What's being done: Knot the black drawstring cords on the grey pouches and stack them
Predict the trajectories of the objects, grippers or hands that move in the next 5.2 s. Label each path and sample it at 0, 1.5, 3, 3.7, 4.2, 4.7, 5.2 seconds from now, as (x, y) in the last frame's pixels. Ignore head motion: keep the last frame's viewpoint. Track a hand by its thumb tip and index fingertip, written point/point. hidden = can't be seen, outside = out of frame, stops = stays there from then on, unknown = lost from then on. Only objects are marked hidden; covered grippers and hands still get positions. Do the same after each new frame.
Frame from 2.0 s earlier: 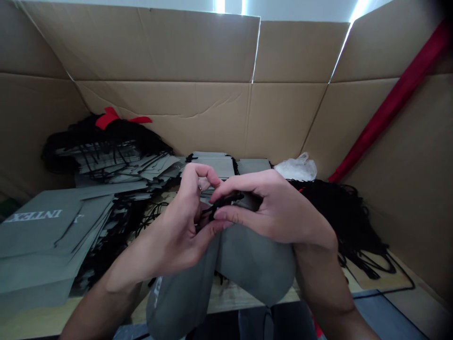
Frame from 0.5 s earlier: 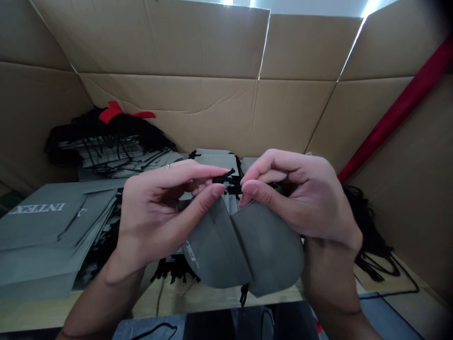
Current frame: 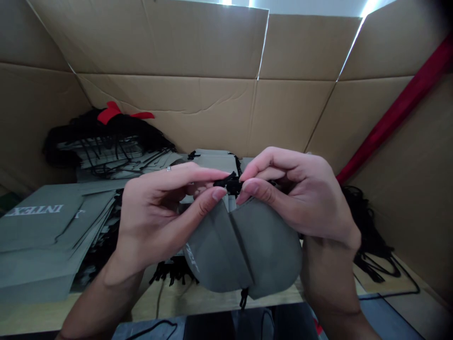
grey INTEX drawstring pouch: (216, 247) (216, 250) (225, 243) (219, 243) (221, 245) (219, 252) (219, 254)
grey INTEX drawstring pouch: (269, 250) (270, 252) (277, 249) (257, 230) (256, 233) (256, 242) (261, 239)
left hand: (226, 189)/(229, 177) (223, 191)/(231, 183) (225, 191)/(213, 187) (221, 194)/(232, 188) (224, 209)/(233, 208) (224, 213)/(228, 216) (230, 203)/(233, 186)
right hand: (235, 192)/(243, 187) (235, 196)/(243, 187) (242, 187)/(240, 192) (242, 191)/(241, 187) (243, 199)/(239, 197) (241, 205)/(237, 202) (235, 194)/(239, 187)

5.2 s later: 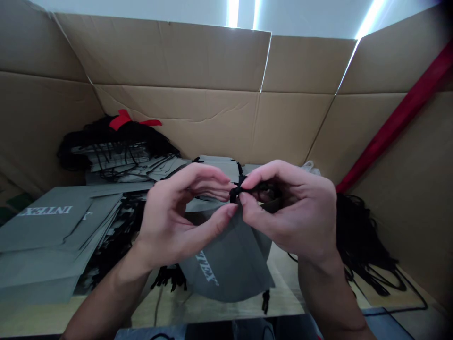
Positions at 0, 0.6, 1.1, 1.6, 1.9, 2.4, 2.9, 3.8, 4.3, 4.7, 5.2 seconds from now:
grey INTEX drawstring pouch: (225, 257) (233, 257) (228, 260) (195, 305) (187, 301) (179, 293) (186, 295) (187, 299) (226, 226) (225, 196) (222, 234)
grey INTEX drawstring pouch: (265, 244) (268, 246) (261, 240) (282, 295) (288, 292) (290, 282) (283, 281) (267, 287) (301, 276) (268, 242) (262, 259)
left hand: (235, 209)/(239, 193) (236, 222)/(236, 234) (239, 219)/(238, 233) (242, 244)/(217, 263) (235, 247)/(218, 259) (225, 214)/(198, 241) unknown
right hand: (240, 200)/(244, 193) (234, 236)/(230, 205) (238, 218)/(234, 208) (241, 279)/(249, 249) (243, 266)/(247, 239) (242, 225)/(243, 205) (240, 230)/(246, 210) (238, 238)/(237, 210) (257, 243)/(254, 210) (244, 191)/(252, 195) (237, 201)/(239, 193)

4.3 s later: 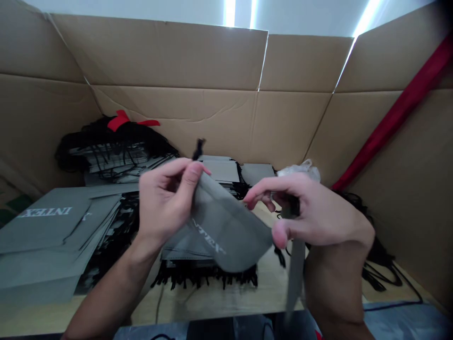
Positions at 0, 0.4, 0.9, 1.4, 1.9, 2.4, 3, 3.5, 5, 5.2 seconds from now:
grey INTEX drawstring pouch: (223, 225) (222, 195) (219, 233) (216, 237) (217, 238) (222, 265) (217, 269) (202, 263) (205, 263) (207, 253)
grey INTEX drawstring pouch: (296, 272) (264, 239) (257, 256) (257, 255) (252, 256) (251, 262) (253, 268) (243, 264) (244, 266) (239, 256)
left hand: (200, 164)/(207, 177) (217, 181)/(199, 138) (234, 204)/(238, 195) (231, 198)/(239, 192) (226, 202)/(234, 192) (222, 214)/(229, 211) (224, 218)/(227, 217) (220, 216)/(225, 213) (226, 214)/(226, 208) (239, 213)/(239, 193)
right hand: (253, 241)/(251, 209) (241, 190)/(249, 194) (233, 199)/(235, 192) (238, 196)/(248, 190) (245, 197)/(242, 197) (243, 208)/(236, 208) (239, 216)/(234, 213) (238, 209)/(233, 207) (242, 210)/(240, 207) (241, 202)/(239, 204)

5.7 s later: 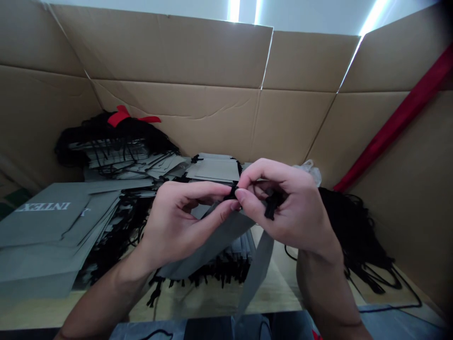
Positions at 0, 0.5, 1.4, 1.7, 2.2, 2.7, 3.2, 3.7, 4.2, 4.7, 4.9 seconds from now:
grey INTEX drawstring pouch: (211, 244) (212, 246) (227, 232) (230, 245) (232, 261) (226, 241) (224, 246) (234, 260) (222, 274) (227, 244) (221, 257)
grey INTEX drawstring pouch: (257, 269) (257, 267) (280, 282) (297, 290) (289, 286) (281, 279) (282, 282) (290, 288) (284, 279) (283, 279) (287, 289)
left hand: (234, 204)/(240, 198) (234, 208)/(243, 201) (233, 209)/(235, 220) (237, 225)/(238, 240) (222, 212)/(235, 217) (228, 202)/(232, 203) (225, 206)/(233, 200) (224, 217)/(225, 216) (226, 211)/(224, 210) (233, 207)/(236, 206) (235, 215)/(234, 223)
right hand: (240, 197)/(242, 196) (241, 199)/(242, 198) (231, 226)/(233, 203) (234, 245)/(243, 219) (226, 231)/(234, 205) (239, 198)/(239, 194) (244, 202)/(242, 202) (241, 214)/(237, 211) (234, 212)/(241, 206) (246, 204)/(250, 201) (232, 244)/(230, 206)

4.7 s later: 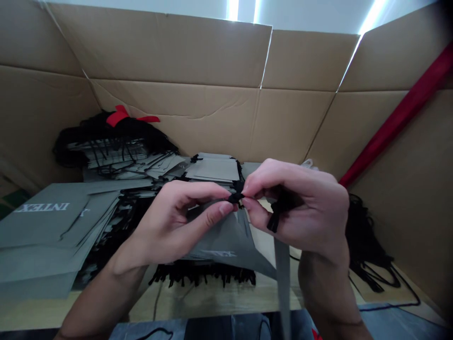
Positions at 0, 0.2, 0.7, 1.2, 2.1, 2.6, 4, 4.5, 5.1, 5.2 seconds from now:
grey INTEX drawstring pouch: (226, 244) (221, 257) (220, 279) (219, 243) (226, 260) (223, 261) (218, 251) (212, 273) (210, 288) (202, 293)
grey INTEX drawstring pouch: (282, 279) (287, 289) (285, 285) (284, 277) (274, 275) (275, 275) (271, 282) (284, 288) (279, 280) (268, 275)
left hand: (233, 207)/(235, 206) (234, 215)/(234, 223) (230, 238)/(225, 256) (227, 220)/(225, 230) (227, 207)/(221, 219) (224, 206)/(219, 220) (226, 210)/(225, 224) (226, 221)/(205, 250) (224, 204)/(224, 222) (225, 200)/(228, 217)
right hand: (246, 204)/(249, 200) (232, 244)/(230, 206) (235, 267)/(239, 234) (231, 225)/(240, 191) (229, 209)/(239, 201) (229, 209)/(240, 201) (225, 234)/(228, 206) (228, 255)/(236, 226) (246, 221)/(245, 186) (259, 213)/(251, 185)

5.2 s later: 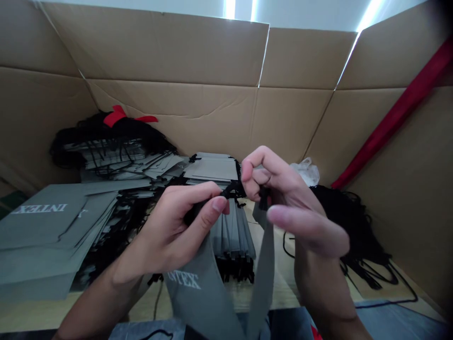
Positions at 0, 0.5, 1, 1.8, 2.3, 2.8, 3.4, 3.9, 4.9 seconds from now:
grey INTEX drawstring pouch: (198, 293) (205, 284) (206, 294) (223, 259) (222, 267) (216, 273) (218, 242) (216, 172) (194, 213)
grey INTEX drawstring pouch: (263, 274) (259, 270) (259, 285) (274, 274) (285, 274) (273, 273) (293, 295) (273, 246) (245, 264)
left hand: (221, 200)/(224, 216) (222, 209)/(209, 226) (226, 216)/(211, 231) (219, 199)/(216, 215) (210, 180)/(213, 212) (229, 198)/(218, 228) (205, 168)/(209, 189) (186, 165)/(190, 163) (183, 206)/(178, 203)
right hand: (254, 212)/(247, 185) (246, 201)/(258, 199) (247, 210)/(256, 201) (242, 202)/(244, 200) (238, 192)/(239, 177) (223, 207)/(226, 196) (227, 223)/(231, 195) (249, 175)/(259, 174) (211, 205)/(224, 216)

